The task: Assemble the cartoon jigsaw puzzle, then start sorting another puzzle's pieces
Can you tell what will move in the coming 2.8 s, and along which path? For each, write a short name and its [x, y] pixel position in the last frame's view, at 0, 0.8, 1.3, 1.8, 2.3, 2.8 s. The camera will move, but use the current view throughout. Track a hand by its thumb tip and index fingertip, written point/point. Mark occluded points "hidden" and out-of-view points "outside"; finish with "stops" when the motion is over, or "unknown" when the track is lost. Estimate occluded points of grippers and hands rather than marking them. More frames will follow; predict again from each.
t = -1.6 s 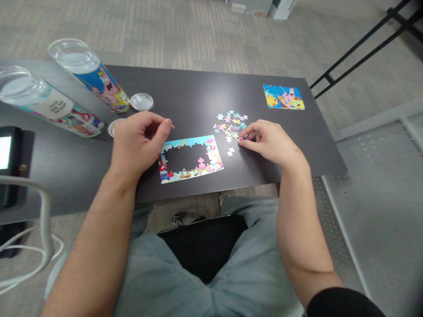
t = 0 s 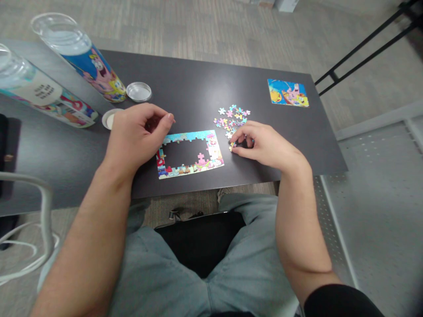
yellow and pink puzzle piece: [232, 145] [230, 147] [195, 159] [197, 151] [187, 132] [174, 119]
left hand: [171, 119]/[171, 125] [177, 117]/[173, 126] [179, 121]/[177, 129] [192, 132]/[187, 137] [185, 132]/[183, 134] [172, 112]/[169, 119]
right hand: [234, 150]/[232, 146] [227, 149]/[230, 147] [190, 159]/[197, 158] [188, 150]/[199, 143] [214, 127]/[214, 119] [256, 128]/[258, 130]

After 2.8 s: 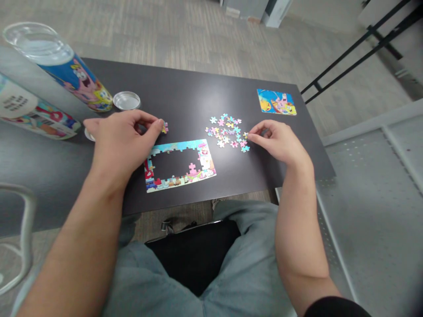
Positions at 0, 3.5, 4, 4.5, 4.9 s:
pink puzzle piece: hidden [224, 122] [223, 125] [211, 134] [191, 144]
left hand: [162, 123]/[159, 129] [169, 129]/[165, 125] unknown
right hand: [247, 137]/[250, 138] [223, 126]/[218, 123] [223, 128]/[223, 124] [209, 135]/[210, 130] [186, 145]/[190, 136]

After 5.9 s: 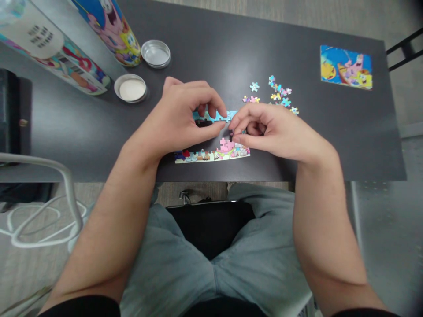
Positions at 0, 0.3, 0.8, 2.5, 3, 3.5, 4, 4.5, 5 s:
left hand: [227, 128]/[221, 122] [224, 138]/[224, 127] [233, 145]/[225, 134] [230, 131]/[221, 126] unknown
right hand: [229, 147]/[232, 135] [228, 148]/[231, 134] [229, 148]/[236, 133] [294, 92]/[293, 91] [292, 114]/[293, 113] [281, 127]/[285, 119] [292, 95]/[293, 88] [281, 97]/[281, 91] [280, 95]/[281, 90]

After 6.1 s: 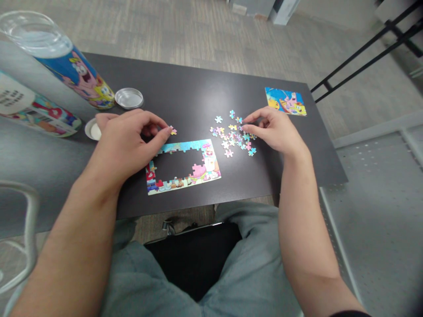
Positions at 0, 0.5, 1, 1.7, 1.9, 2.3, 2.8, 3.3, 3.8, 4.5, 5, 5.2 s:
white and pink puzzle piece: hidden [244, 126] [247, 126] [249, 123] [215, 145] [201, 162] [199, 161] [193, 156] stops
left hand: [168, 127]/[165, 132] [170, 130]/[167, 134] [169, 127]/[165, 132] [169, 129]/[167, 133] [171, 129]/[170, 134] [176, 131]/[173, 134] [177, 133]/[175, 134] [178, 136]/[178, 136] [184, 144]/[184, 141] [181, 143]/[182, 142] [172, 127]/[169, 132] [163, 122]/[160, 122]
right hand: [243, 129]/[244, 125] [244, 129]/[242, 126] [246, 132]/[248, 127] [243, 124]/[248, 119] [209, 144]/[215, 141] [193, 162]/[199, 159] [190, 157]/[197, 155] [184, 153]/[191, 145] [188, 148]/[190, 142] [210, 122]/[210, 122] [256, 122]/[253, 121] [252, 133]/[251, 131]

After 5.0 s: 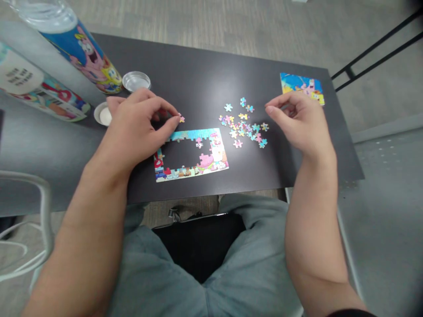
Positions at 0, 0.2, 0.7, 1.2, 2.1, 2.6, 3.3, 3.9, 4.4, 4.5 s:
left hand: [180, 113]/[176, 119] [170, 108]/[167, 109] [175, 110]/[173, 111] [175, 110]/[175, 114] [181, 118]/[172, 118] [180, 114]/[176, 110] [179, 113]/[177, 110] [176, 116]/[177, 110] stops
right hand: [269, 111]/[265, 109] [263, 122]/[262, 121] [237, 146]/[238, 141] [265, 123]/[262, 121] [270, 120]/[268, 117] [254, 131]/[255, 125] [255, 132]/[255, 131] [252, 134]/[253, 125] [254, 134]/[256, 126] [254, 134]/[256, 127]

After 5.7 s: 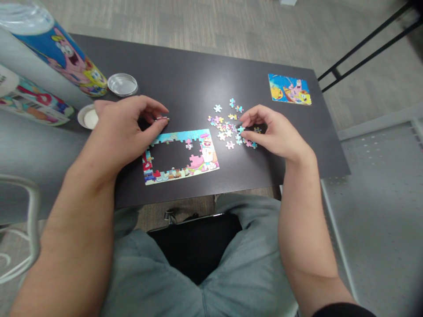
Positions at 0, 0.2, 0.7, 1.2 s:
turquoise puzzle piece: [241, 129] [240, 130] [214, 126] [202, 130]
left hand: [166, 119]/[167, 115] [167, 119]/[168, 115] [206, 137]/[196, 119] [208, 132]/[194, 127]
right hand: [237, 137]/[242, 124] [237, 137]/[238, 122] [206, 117]/[213, 107] [208, 107]/[209, 113]

